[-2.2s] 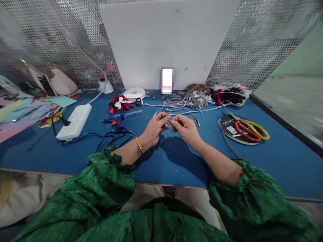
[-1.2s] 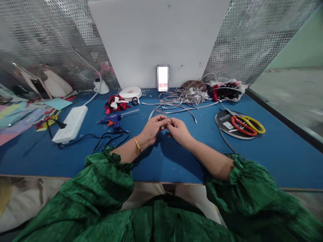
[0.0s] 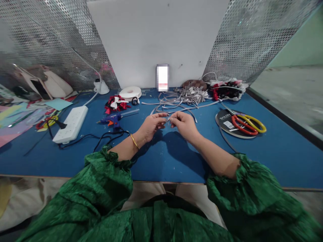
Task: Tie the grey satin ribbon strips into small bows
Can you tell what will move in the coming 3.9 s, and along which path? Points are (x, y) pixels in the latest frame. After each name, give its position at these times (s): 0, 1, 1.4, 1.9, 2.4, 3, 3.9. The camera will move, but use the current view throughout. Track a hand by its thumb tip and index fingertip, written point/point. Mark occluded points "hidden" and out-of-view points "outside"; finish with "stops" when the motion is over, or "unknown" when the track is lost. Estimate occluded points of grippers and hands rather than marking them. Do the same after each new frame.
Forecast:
small grey satin ribbon bow: (168, 118) (168, 119) (179, 112) (170, 120) (171, 120) (168, 121) (165, 118)
left hand: (168, 121)/(168, 116) (172, 120)/(169, 124) (174, 124)/(170, 127) (172, 122)/(170, 127) (172, 121)/(171, 125) (169, 117)/(170, 121) (166, 115)/(164, 116)
right hand: (170, 119)/(171, 122) (171, 117)/(172, 120) (181, 110)/(182, 113) (172, 119)/(173, 120) (172, 117)/(173, 120) (171, 119)/(169, 121) (169, 118)/(168, 116)

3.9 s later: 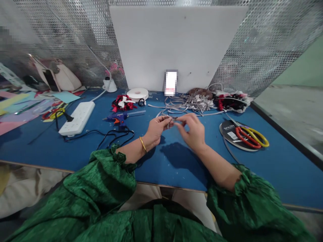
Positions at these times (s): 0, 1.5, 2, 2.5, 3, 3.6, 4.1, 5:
small grey satin ribbon bow: (173, 122) (176, 123) (175, 128) (174, 127) (174, 127) (178, 122) (177, 125) (177, 125)
left hand: (174, 119)/(172, 120) (177, 120)/(172, 122) (177, 121)/(173, 127) (176, 119)/(172, 126) (175, 120)/(173, 125) (178, 122)/(173, 123) (179, 127)/(170, 125) (180, 128)/(170, 127)
right hand: (177, 123)/(176, 121) (179, 119)/(181, 126) (176, 123)/(182, 132) (178, 121)/(183, 128) (178, 122)/(184, 128) (180, 117)/(186, 127) stops

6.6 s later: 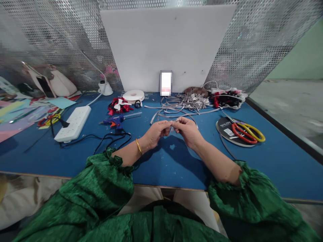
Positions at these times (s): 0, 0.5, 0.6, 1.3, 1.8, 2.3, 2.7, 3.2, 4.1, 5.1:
left hand: (173, 123)/(169, 129) (171, 124)/(166, 127) (170, 123)/(167, 127) (165, 114)/(164, 124) (166, 118)/(163, 125) (172, 123)/(168, 121) (172, 127)/(168, 124) (175, 128)/(169, 124) (172, 126)/(171, 125) (174, 128)/(170, 125)

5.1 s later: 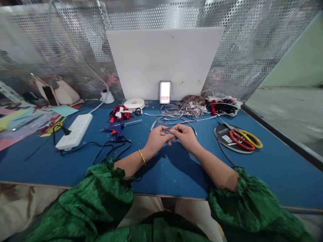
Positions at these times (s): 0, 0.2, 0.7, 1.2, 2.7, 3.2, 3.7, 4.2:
left hand: (174, 135)/(170, 132) (174, 136)/(170, 131) (173, 135)/(173, 139) (172, 135)/(169, 141) (168, 135)/(167, 138) (167, 131)/(166, 137) (169, 132)/(164, 137) (167, 130)/(166, 136)
right hand: (169, 130)/(172, 134) (170, 130)/(173, 134) (170, 129)/(173, 134) (169, 129)/(173, 136) (176, 133)/(178, 137) (175, 132)/(181, 139) (174, 134)/(182, 140) (176, 131)/(180, 138)

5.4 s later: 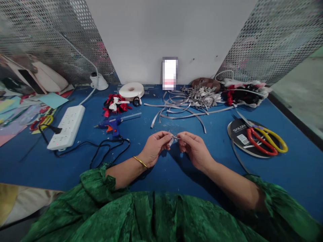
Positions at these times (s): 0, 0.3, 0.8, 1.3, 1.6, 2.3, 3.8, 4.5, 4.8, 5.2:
small grey satin ribbon bow: (174, 138) (173, 137) (175, 141) (173, 140) (175, 139) (177, 142) (173, 139) (172, 135) (176, 146) (176, 139)
left hand: (174, 136)/(172, 137) (172, 133)/(169, 138) (177, 140)/(172, 145) (171, 130)/(173, 141) (175, 138)/(172, 141) (177, 140)/(174, 142) (173, 135)/(169, 136) (176, 138)/(172, 138) (180, 147)/(176, 147) (173, 136)/(171, 135)
right hand: (181, 133)/(179, 138) (185, 130)/(181, 135) (178, 136)/(182, 145) (180, 134)/(184, 144) (185, 130)/(179, 137) (174, 143)/(178, 148) (179, 137)/(183, 143) (173, 149)/(172, 146) (176, 140)/(175, 138) (179, 135)/(180, 139)

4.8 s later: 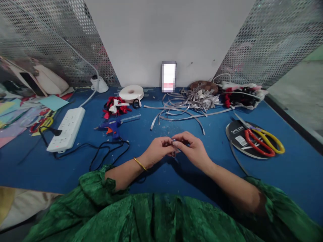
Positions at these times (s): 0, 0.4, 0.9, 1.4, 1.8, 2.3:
small grey satin ribbon bow: (175, 148) (175, 140) (174, 142) (175, 141) (174, 143) (172, 142)
left hand: (179, 148)/(175, 149) (172, 138)/(170, 137) (171, 137)/(169, 136) (175, 139)/(173, 140) (176, 140)/(173, 142) (170, 133)/(169, 135)
right hand: (175, 142)/(174, 140) (178, 137)/(179, 141) (179, 135)/(180, 141) (178, 137)/(179, 143) (177, 138)/(178, 145) (175, 139)/(180, 147)

